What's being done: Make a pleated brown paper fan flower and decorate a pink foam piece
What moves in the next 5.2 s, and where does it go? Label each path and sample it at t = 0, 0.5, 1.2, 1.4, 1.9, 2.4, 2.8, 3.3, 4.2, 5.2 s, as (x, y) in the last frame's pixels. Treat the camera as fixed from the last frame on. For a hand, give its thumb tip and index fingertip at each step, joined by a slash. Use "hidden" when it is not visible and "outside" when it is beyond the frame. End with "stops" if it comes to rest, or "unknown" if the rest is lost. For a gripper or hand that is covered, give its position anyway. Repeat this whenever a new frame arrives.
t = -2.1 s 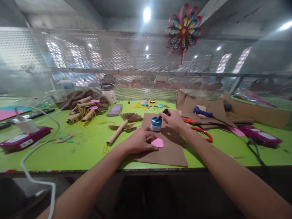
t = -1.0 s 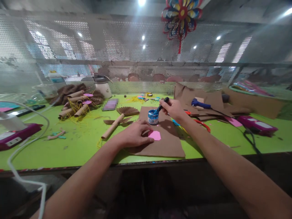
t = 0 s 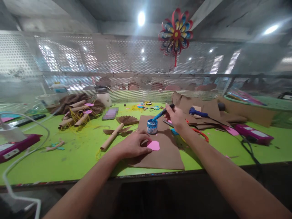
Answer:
blue and black marker pen: (163, 113) (157, 118) (160, 115) (162, 113) (161, 114) (160, 115) (164, 112) (165, 120) (166, 129) (164, 132)
right hand: (166, 104)/(166, 111) (154, 114)/(158, 119) (160, 108)/(162, 113) (163, 106)/(163, 111) (163, 106)/(163, 112) (162, 108)/(163, 114) (169, 103)/(168, 110) (169, 110)/(172, 115) (166, 123)/(169, 127) (164, 127)/(166, 131)

